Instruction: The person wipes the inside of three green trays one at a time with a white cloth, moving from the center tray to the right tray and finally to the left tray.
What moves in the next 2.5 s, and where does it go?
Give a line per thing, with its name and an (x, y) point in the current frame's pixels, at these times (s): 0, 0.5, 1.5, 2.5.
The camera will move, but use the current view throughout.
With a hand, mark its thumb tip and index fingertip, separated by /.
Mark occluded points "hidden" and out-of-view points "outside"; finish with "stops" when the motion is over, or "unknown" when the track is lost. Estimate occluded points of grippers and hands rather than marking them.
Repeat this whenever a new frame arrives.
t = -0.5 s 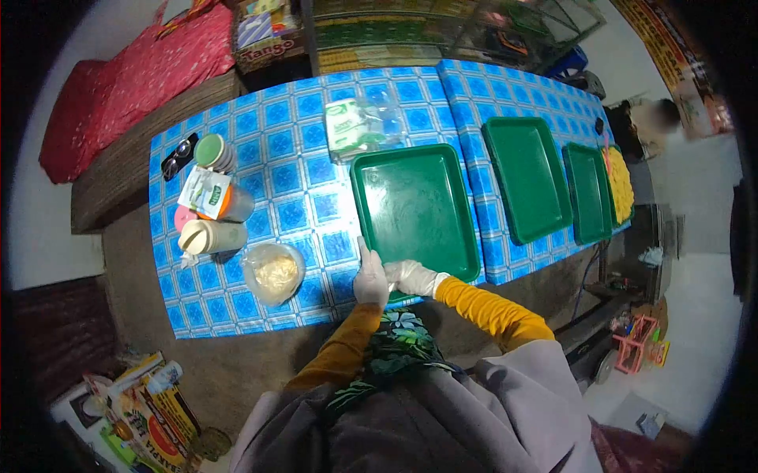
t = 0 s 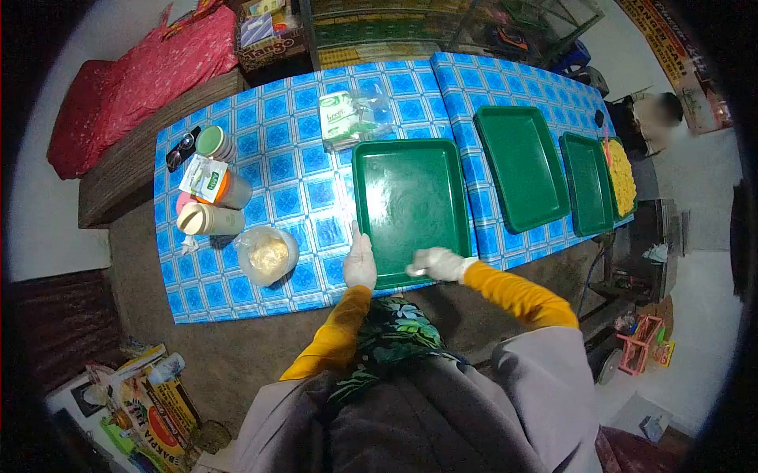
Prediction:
small white cloth: (415, 270) (370, 161) (409, 235) (461, 229)
right hand: (414, 270)/(413, 270) (365, 167)/(371, 166) (407, 235)/(409, 232) (460, 244)/(460, 232)

